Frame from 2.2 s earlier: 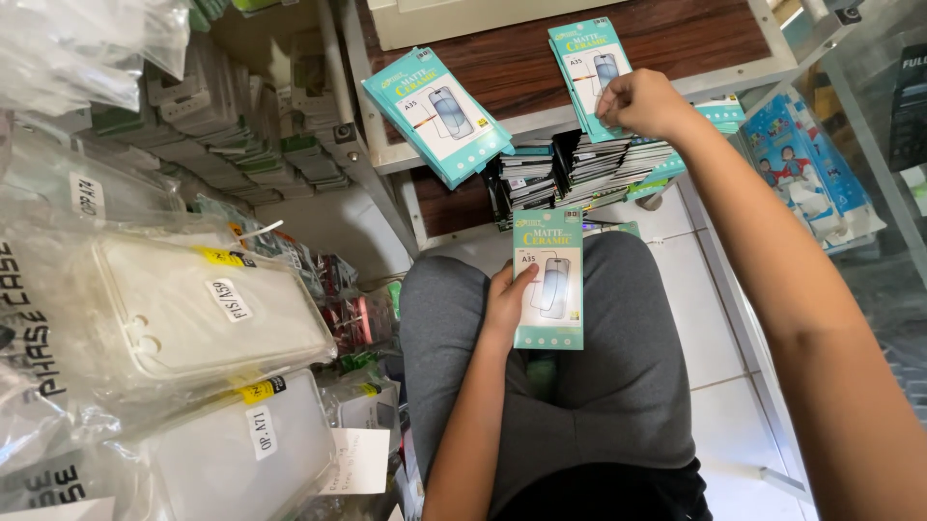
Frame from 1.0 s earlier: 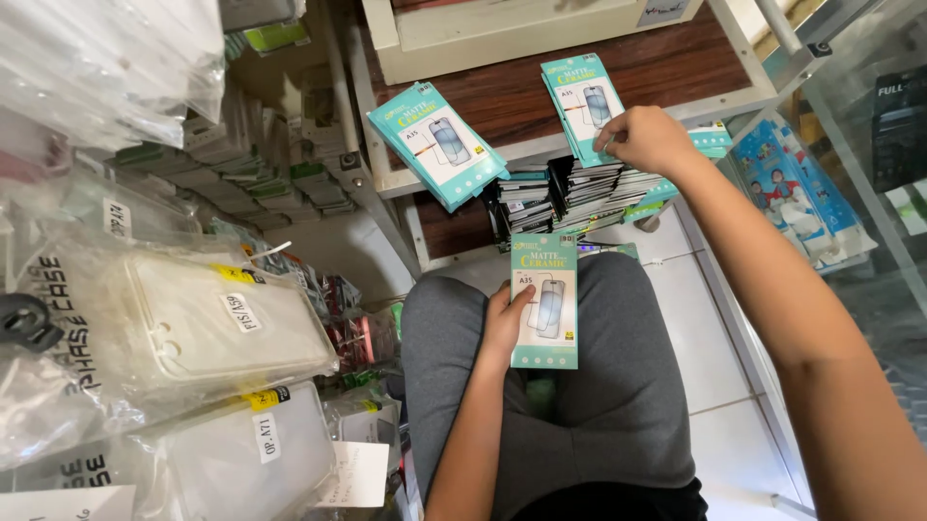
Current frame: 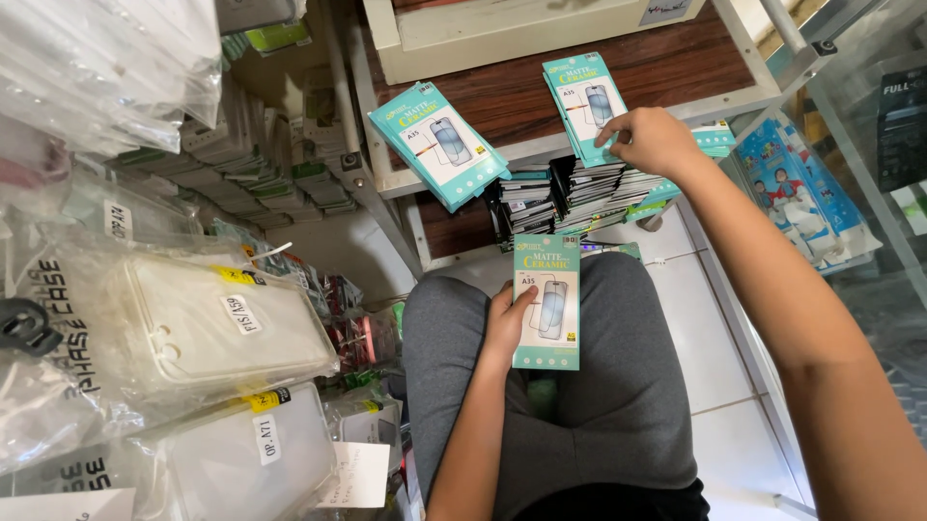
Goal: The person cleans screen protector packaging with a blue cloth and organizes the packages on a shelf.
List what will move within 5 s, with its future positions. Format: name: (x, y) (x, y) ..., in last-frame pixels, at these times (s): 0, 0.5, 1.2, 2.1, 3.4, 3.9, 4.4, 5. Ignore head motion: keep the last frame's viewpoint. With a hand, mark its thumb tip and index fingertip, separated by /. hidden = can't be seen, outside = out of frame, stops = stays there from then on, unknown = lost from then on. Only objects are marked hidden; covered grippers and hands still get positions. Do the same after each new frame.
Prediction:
teal screen protector package: (546, 301) (546, 301) (545, 301) (545, 300) (544, 298) (585, 332) (595, 280) (607, 287)
left hand: (533, 288)/(542, 289) (533, 289)/(542, 288) (533, 289)/(541, 288) (533, 289)/(541, 289) (532, 286)/(540, 284) (571, 321)/(579, 311) (568, 303)/(580, 266) (548, 306)/(641, 266)
right hand: (612, 153)/(598, 145) (611, 155)/(598, 149) (610, 143)/(603, 136) (626, 152)/(614, 152) (637, 189)/(636, 172) (605, 336)/(575, 322) (658, 381)/(680, 315) (639, 371)/(660, 329)

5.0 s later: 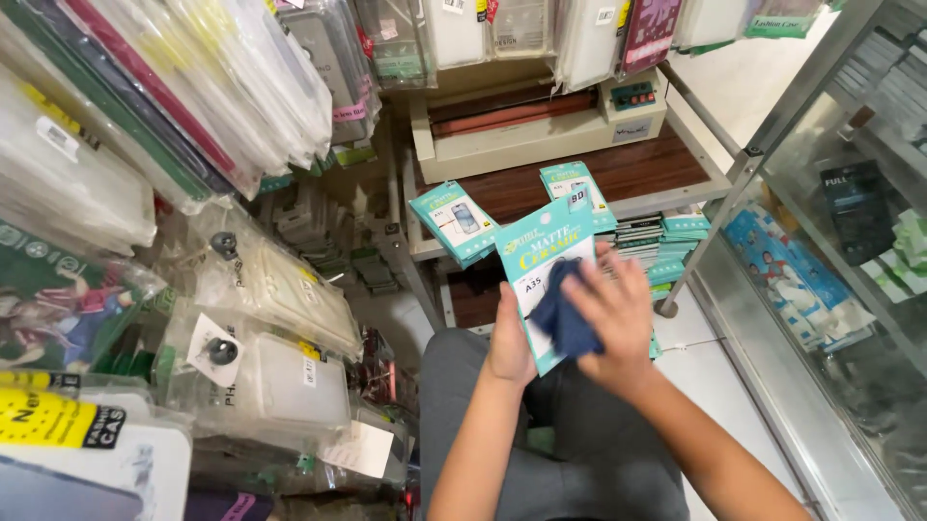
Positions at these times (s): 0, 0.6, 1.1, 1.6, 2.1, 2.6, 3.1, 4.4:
teal screen protector package: (553, 275) (552, 256) (544, 301) (551, 336) (559, 310) (601, 236) (570, 188) (570, 188)
dark blue cloth: (568, 308) (531, 307) (571, 297) (538, 312) (661, 322) (605, 359) (596, 245) (484, 275)
left hand: (506, 280)/(573, 256) (512, 289)/(559, 272) (538, 293)/(536, 269) (530, 313)/(570, 292) (538, 315)/(578, 293) (586, 297)/(572, 269) (553, 327)/(559, 320) (551, 314)/(557, 313)
right hand: (574, 328)/(571, 280) (544, 334)/(539, 275) (599, 307)/(576, 251) (564, 338)/(550, 283) (690, 318)/(685, 297) (616, 312)/(614, 311) (596, 208)/(595, 218) (458, 251)/(482, 201)

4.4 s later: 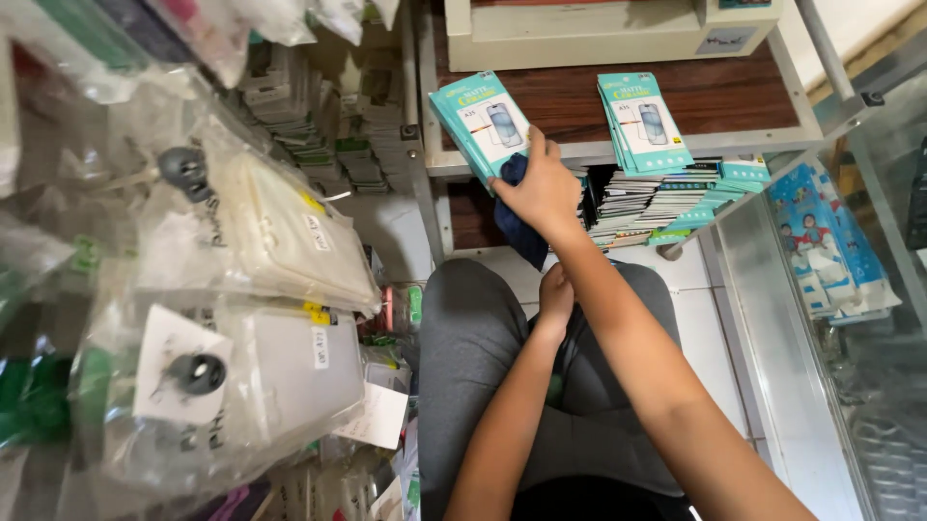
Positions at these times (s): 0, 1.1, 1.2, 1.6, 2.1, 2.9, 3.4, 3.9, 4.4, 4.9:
teal screen protector package: (490, 127) (538, 228) (538, 230) (587, 214) (635, 231) (640, 231) (629, 183) (637, 221) (601, 197) (628, 214)
dark blue cloth: (519, 217) (600, 362) (643, 379) (602, 282) (689, 258) (681, 222) (600, 271) (736, 199) (611, 311) (687, 214)
left hand: (574, 266)/(580, 265) (543, 234)/(560, 185) (542, 243)/(565, 185) (521, 231)/(635, 183) (582, 233)/(644, 204) (593, 226)/(642, 213) (571, 199)/(623, 188) (595, 230)/(630, 220) (609, 236)/(570, 155) (603, 280)/(624, 213)
right hand: (492, 182)/(533, 122) (565, 333)/(612, 249) (599, 359)/(637, 246) (589, 333)/(610, 271) (625, 294)/(682, 227) (618, 279)/(648, 220) (596, 297)/(623, 245) (645, 248)/(680, 188) (585, 336)/(630, 285) (614, 268)/(643, 209)

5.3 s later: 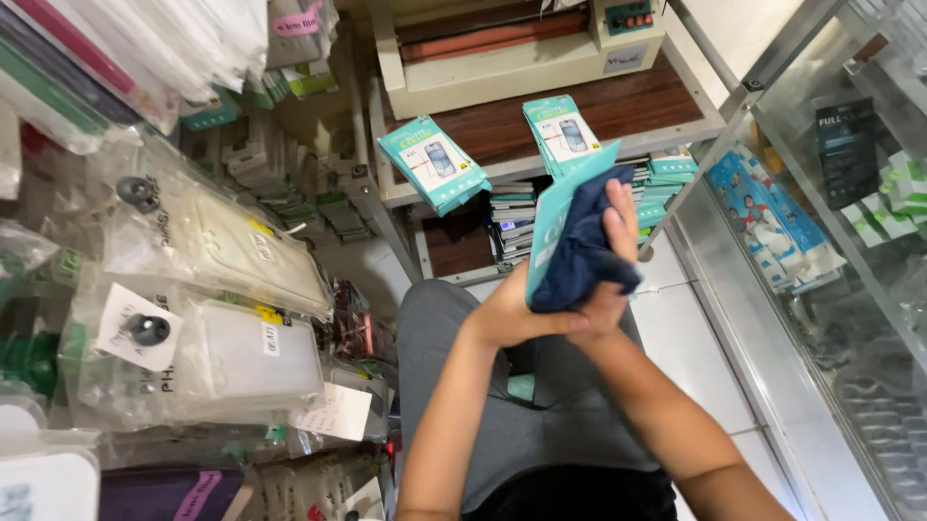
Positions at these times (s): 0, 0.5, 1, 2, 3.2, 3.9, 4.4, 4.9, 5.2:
teal screen protector package: (559, 224) (530, 218) (584, 273) (622, 298) (618, 332) (622, 318) (621, 334) (621, 344) (605, 342)
dark blue cloth: (584, 249) (565, 280) (595, 323) (613, 349) (612, 369) (612, 367) (615, 387) (616, 407) (615, 402)
left hand: (579, 325)/(577, 235) (571, 307)/(557, 248) (578, 350)/(601, 297) (580, 371)/(625, 287) (591, 385)/(639, 313) (584, 388)/(621, 310) (576, 406)/(621, 333) (575, 426)/(619, 382) (579, 423)/(624, 361)
right hand: (608, 290)/(593, 218) (628, 288)/(581, 238) (616, 243)/(614, 231) (664, 276)/(664, 265) (702, 292)/(710, 291) (675, 307)/(670, 289) (663, 325)/(666, 310) (672, 341)/(672, 318) (658, 315)/(658, 282)

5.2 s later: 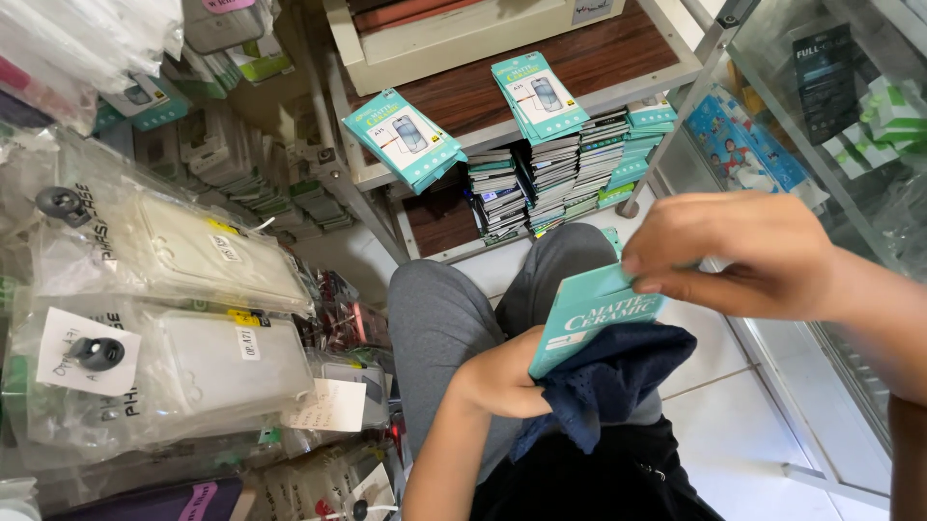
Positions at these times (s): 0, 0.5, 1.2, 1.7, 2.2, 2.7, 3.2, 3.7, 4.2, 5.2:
teal screen protector package: (594, 318) (589, 306) (559, 255) (527, 253) (520, 261) (521, 260) (484, 243) stops
dark blue cloth: (608, 376) (609, 364) (584, 313) (554, 306) (536, 298) (534, 294) (512, 273) stops
left hand: (573, 400)/(615, 333) (583, 388)/(615, 319) (572, 339)/(584, 275) (540, 319)/(543, 271) (528, 312)/(529, 264) (530, 308)/(524, 257) (513, 276)/(493, 241) stops
right hand: (646, 288)/(644, 255) (639, 270)/(644, 257) (573, 202)/(584, 199) (540, 217)/(540, 213) (536, 217)/(544, 213) (562, 205)/(569, 205) (563, 115)/(568, 109) (553, 120)/(546, 118) (559, 114)/(553, 112) (558, 115)/(555, 124)

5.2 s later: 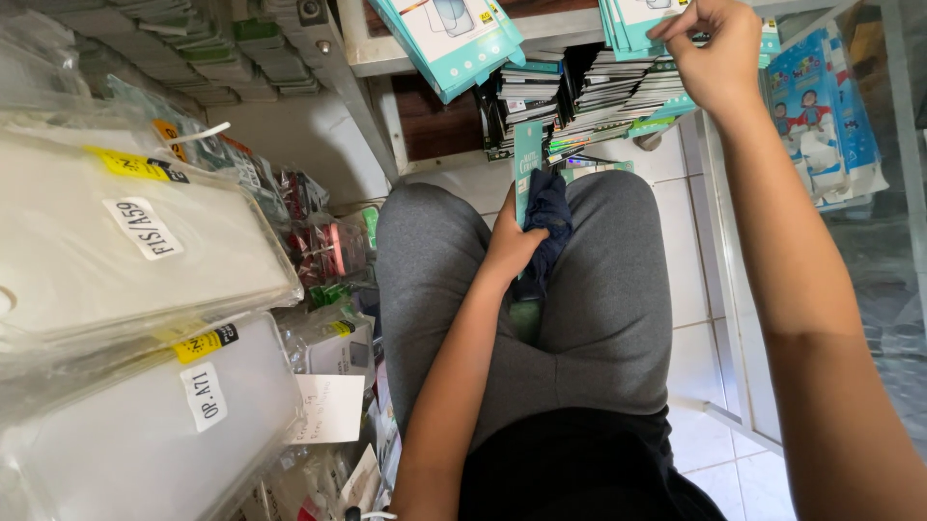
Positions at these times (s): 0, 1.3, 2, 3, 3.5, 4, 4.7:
left hand: (547, 230)/(528, 173) (546, 229)/(526, 169) (546, 229)/(528, 172) (552, 228)/(539, 170) (553, 230)/(541, 170) (550, 231)/(540, 173) (547, 236)/(552, 204)
right hand: (679, 32)/(671, 46) (679, 29)/(663, 17) (692, 50)/(670, 39) (686, 48)/(674, 39) (675, 52)/(706, 14) (672, 53)/(711, 17) (559, 258)/(589, 203)

